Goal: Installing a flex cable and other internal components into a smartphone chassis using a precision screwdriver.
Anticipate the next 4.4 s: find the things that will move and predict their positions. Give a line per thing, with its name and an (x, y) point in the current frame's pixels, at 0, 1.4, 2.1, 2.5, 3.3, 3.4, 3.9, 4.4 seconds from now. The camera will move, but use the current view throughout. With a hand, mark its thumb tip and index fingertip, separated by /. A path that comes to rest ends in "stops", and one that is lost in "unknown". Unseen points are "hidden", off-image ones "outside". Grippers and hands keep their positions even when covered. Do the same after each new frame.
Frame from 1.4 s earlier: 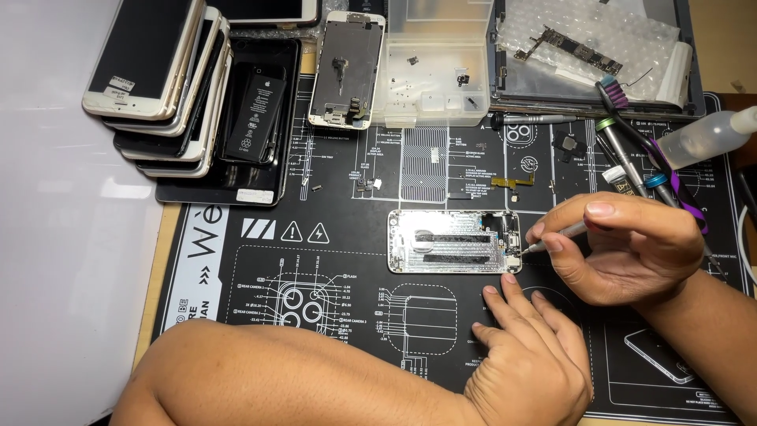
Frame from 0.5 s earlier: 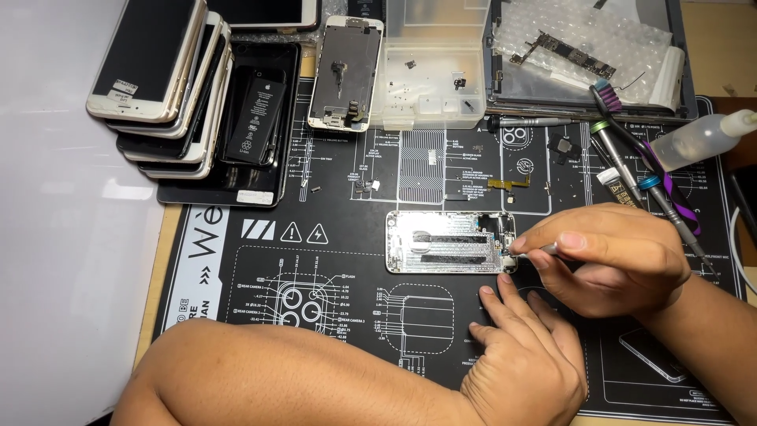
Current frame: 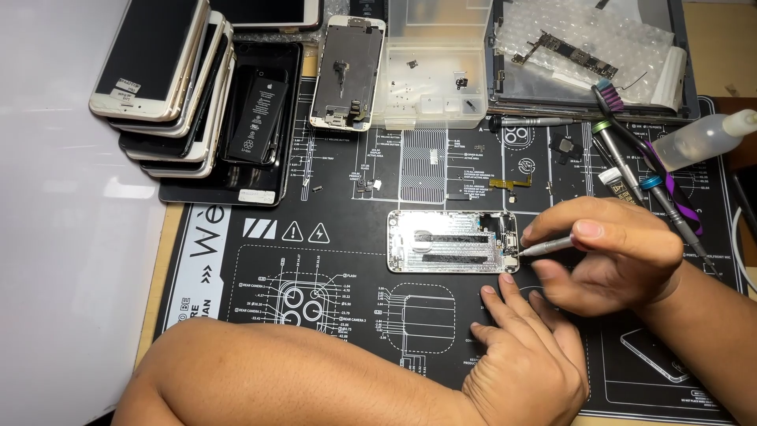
red-capped precision screwdriver: (551, 246) (561, 227) (551, 173) (551, 210) (552, 219) (553, 219) (595, 223) (595, 243)
right hand: (540, 263)/(593, 232) (563, 230)/(611, 192) (543, 184)/(592, 144) (517, 210)/(511, 196) (521, 212)/(505, 204) (521, 212)/(508, 203) (554, 224)/(534, 229) (565, 249)/(561, 255)

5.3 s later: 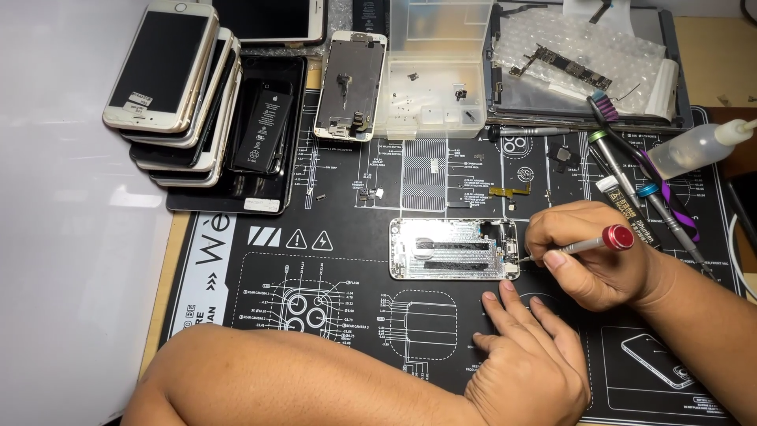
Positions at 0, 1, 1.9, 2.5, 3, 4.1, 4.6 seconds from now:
red-capped precision screwdriver: (575, 248) (578, 247) (609, 255) (558, 271) (547, 269) (531, 228) (558, 214)
right hand: (547, 255)/(545, 263) (552, 253)/(540, 258) (581, 252)/(559, 236) (526, 253)/(511, 246) (537, 257)/(504, 252) (529, 217)/(499, 203) (525, 197)/(515, 187)

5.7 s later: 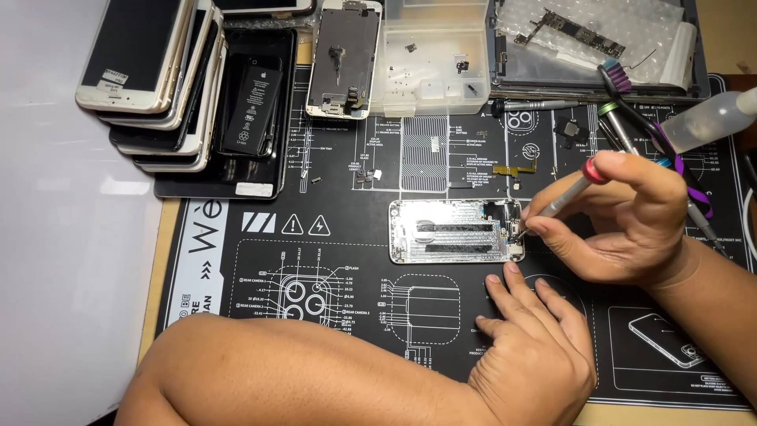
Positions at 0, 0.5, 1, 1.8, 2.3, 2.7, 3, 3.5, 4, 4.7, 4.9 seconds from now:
red-capped precision screwdriver: (559, 202) (576, 190) (560, 201) (551, 226) (535, 239) (525, 241) (527, 238) (534, 234) (539, 225) (541, 224) (543, 219)
left hand: (547, 315)/(538, 285) (554, 322)/(539, 284) (553, 321)/(540, 284) (555, 319)/(539, 287) (557, 318)/(539, 284) (561, 317)/(539, 291) (557, 316)/(539, 285) (556, 313)/(536, 292) (529, 307)/(503, 268) (524, 311)/(504, 272) (522, 309)/(505, 273)
right hand: (536, 226)/(600, 168) (556, 205)/(626, 158) (534, 227)/(595, 170) (529, 243)/(571, 203) (528, 248)/(558, 230) (531, 249)/(536, 228) (519, 249)/(538, 223) (526, 251)/(561, 210) (538, 237)/(566, 202) (537, 245)/(570, 197) (531, 244)/(571, 192)

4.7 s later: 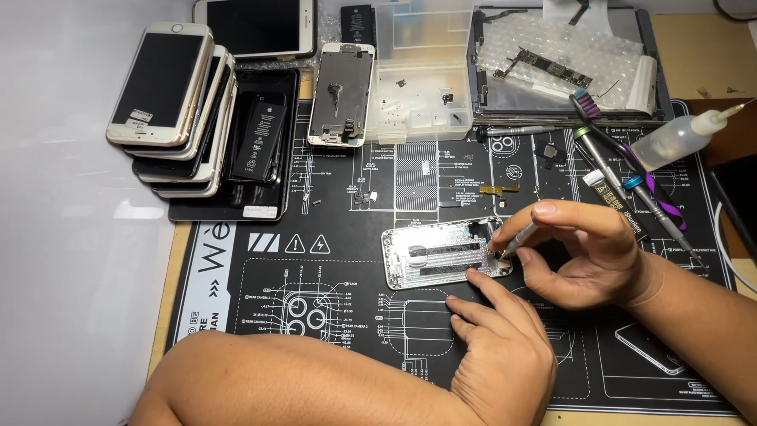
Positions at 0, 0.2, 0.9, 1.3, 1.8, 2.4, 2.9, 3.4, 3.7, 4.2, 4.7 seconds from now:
red-capped precision screwdriver: (519, 238) (521, 233) (553, 177) (555, 173) (552, 170) (556, 221) (560, 212) (564, 210) (570, 205) (580, 212) (533, 248)
right hand: (519, 258)/(541, 212) (513, 257)/(541, 208) (540, 192)/(592, 147) (549, 184)/(590, 136) (537, 187)/(576, 129) (528, 212)/(531, 216) (534, 209)/(540, 212) (534, 212)/(532, 212) (539, 206)/(534, 207) (538, 216)/(617, 216) (516, 269)/(556, 225)

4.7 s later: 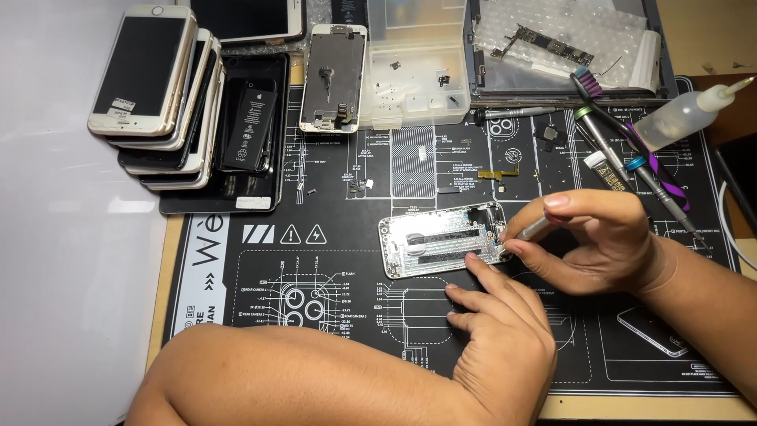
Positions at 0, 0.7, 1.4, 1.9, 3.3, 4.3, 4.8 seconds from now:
red-capped precision screwdriver: (532, 230) (528, 234) (513, 255) (520, 254) (558, 193) (560, 154) (559, 174)
right hand: (515, 252)/(556, 205) (511, 256)/(552, 210) (509, 277)/(538, 244) (528, 260)/(542, 242) (551, 207)/(600, 157) (550, 166)/(589, 108) (541, 178)/(541, 176)

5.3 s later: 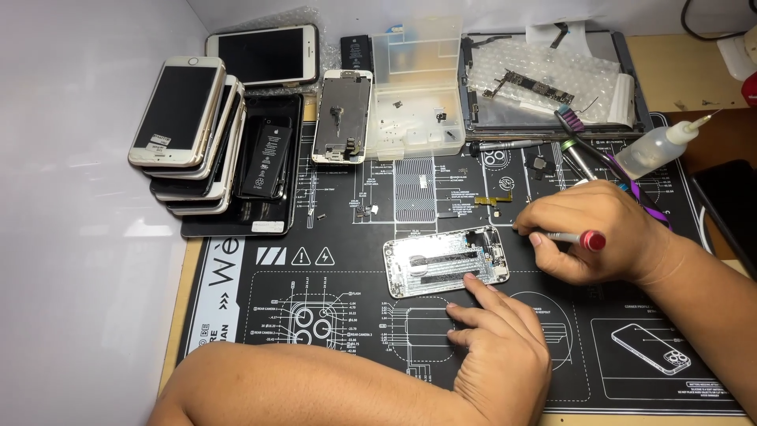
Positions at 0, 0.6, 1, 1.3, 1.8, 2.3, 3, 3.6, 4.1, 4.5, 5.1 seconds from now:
red-capped precision screwdriver: (559, 237) (564, 247) (572, 243) (599, 256) (590, 219) (618, 200) (615, 218) (587, 245) (587, 245) (587, 245) hidden
right hand: (537, 234)/(526, 233) (550, 241)/(526, 236) (554, 237)/(527, 231) (575, 248)/(548, 230) (557, 205)/(576, 202) (654, 232)/(640, 217) (657, 258)/(639, 256) (641, 265)/(618, 262) (655, 274)/(632, 272) (593, 247)/(605, 242) (498, 286)/(485, 221)

